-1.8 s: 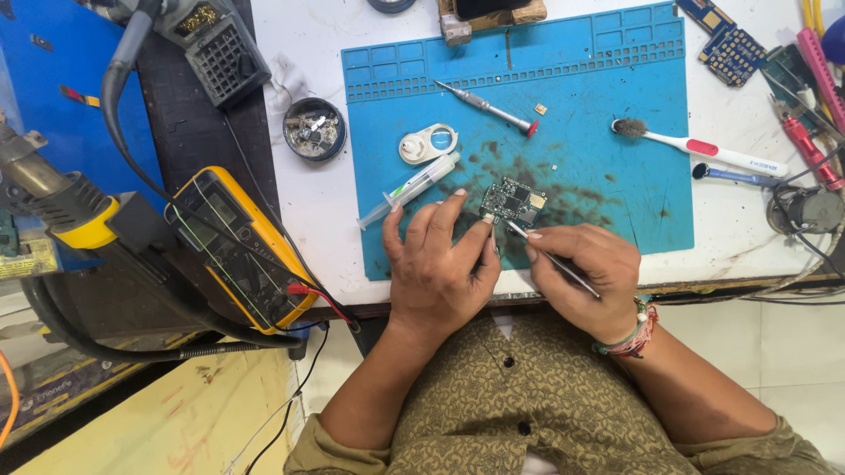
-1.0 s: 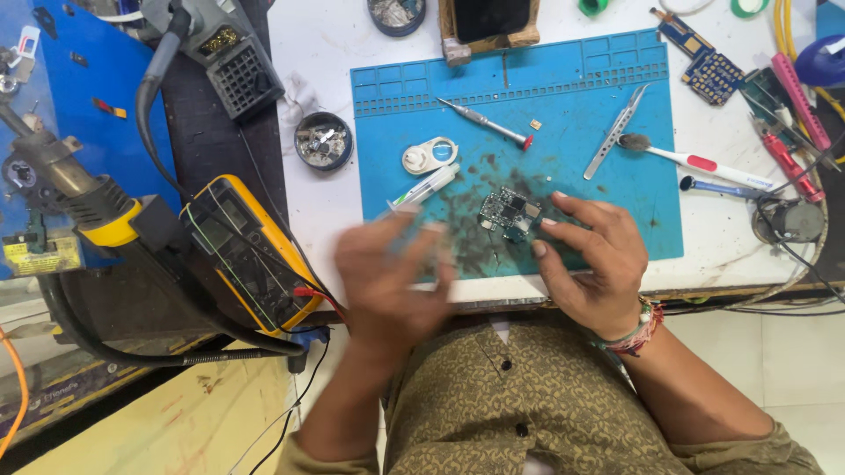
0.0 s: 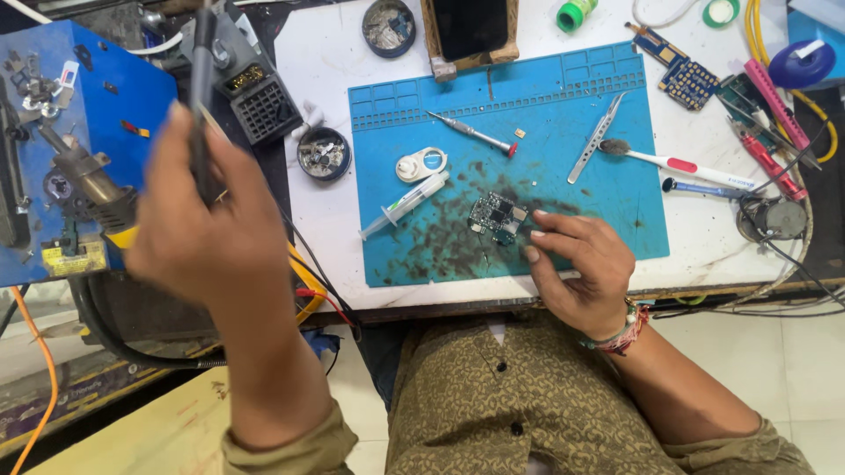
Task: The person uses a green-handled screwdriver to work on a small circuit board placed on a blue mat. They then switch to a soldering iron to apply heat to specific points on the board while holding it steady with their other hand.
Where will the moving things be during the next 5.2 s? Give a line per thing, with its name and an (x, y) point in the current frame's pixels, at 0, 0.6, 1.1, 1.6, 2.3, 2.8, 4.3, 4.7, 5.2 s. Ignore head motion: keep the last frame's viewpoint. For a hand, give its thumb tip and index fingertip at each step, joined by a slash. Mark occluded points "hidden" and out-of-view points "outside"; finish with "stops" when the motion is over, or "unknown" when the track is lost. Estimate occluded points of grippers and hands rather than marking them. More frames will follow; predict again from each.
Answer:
soldering iron with gray handle: (202, 73) (683, 222) (584, 291) (558, 297) (556, 296) (555, 295) (598, 262) (556, 293) (553, 293)
left hand: (217, 143)/(187, 119) (597, 447)/(620, 325) (471, 254)/(471, 231) stops
right hand: (535, 246)/(542, 231) (648, 226)/(667, 183) (564, 274)/(568, 258) (523, 278)/(534, 265) (520, 277)/(530, 267) (520, 276)/(530, 267) (571, 239)/(580, 233) (526, 270)/(535, 261) (520, 273)/(532, 264)

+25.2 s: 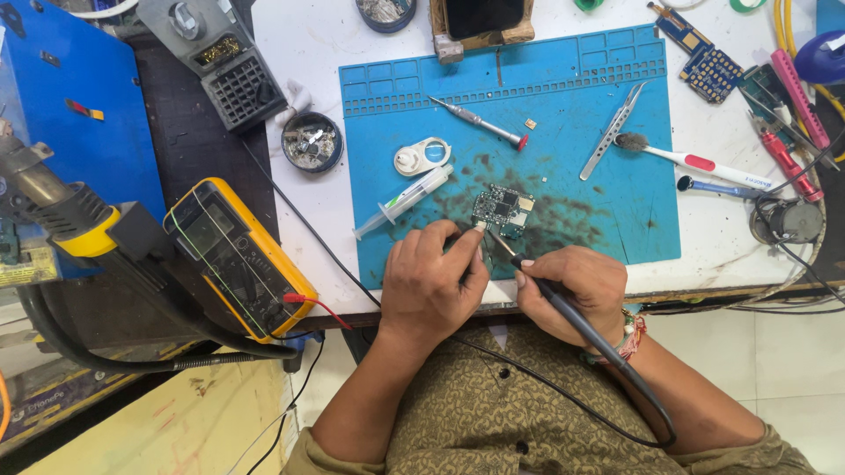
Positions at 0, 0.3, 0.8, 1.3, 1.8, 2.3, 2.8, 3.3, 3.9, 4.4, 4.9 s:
soldering iron with gray handle: (551, 296) (551, 294) (550, 294) (550, 294) (551, 296) (550, 292) (550, 293) (588, 291) (599, 285) (577, 289) (563, 288)
right hand: (519, 273)/(531, 267) (521, 271)/(532, 265) (520, 272)/(531, 266) (521, 273)/(531, 266) (521, 274)/(533, 268) (521, 270)/(532, 264) (520, 270)/(532, 264) (563, 267)/(575, 255) (579, 264)/(593, 248) (549, 267)/(561, 257) (532, 267)/(545, 260)

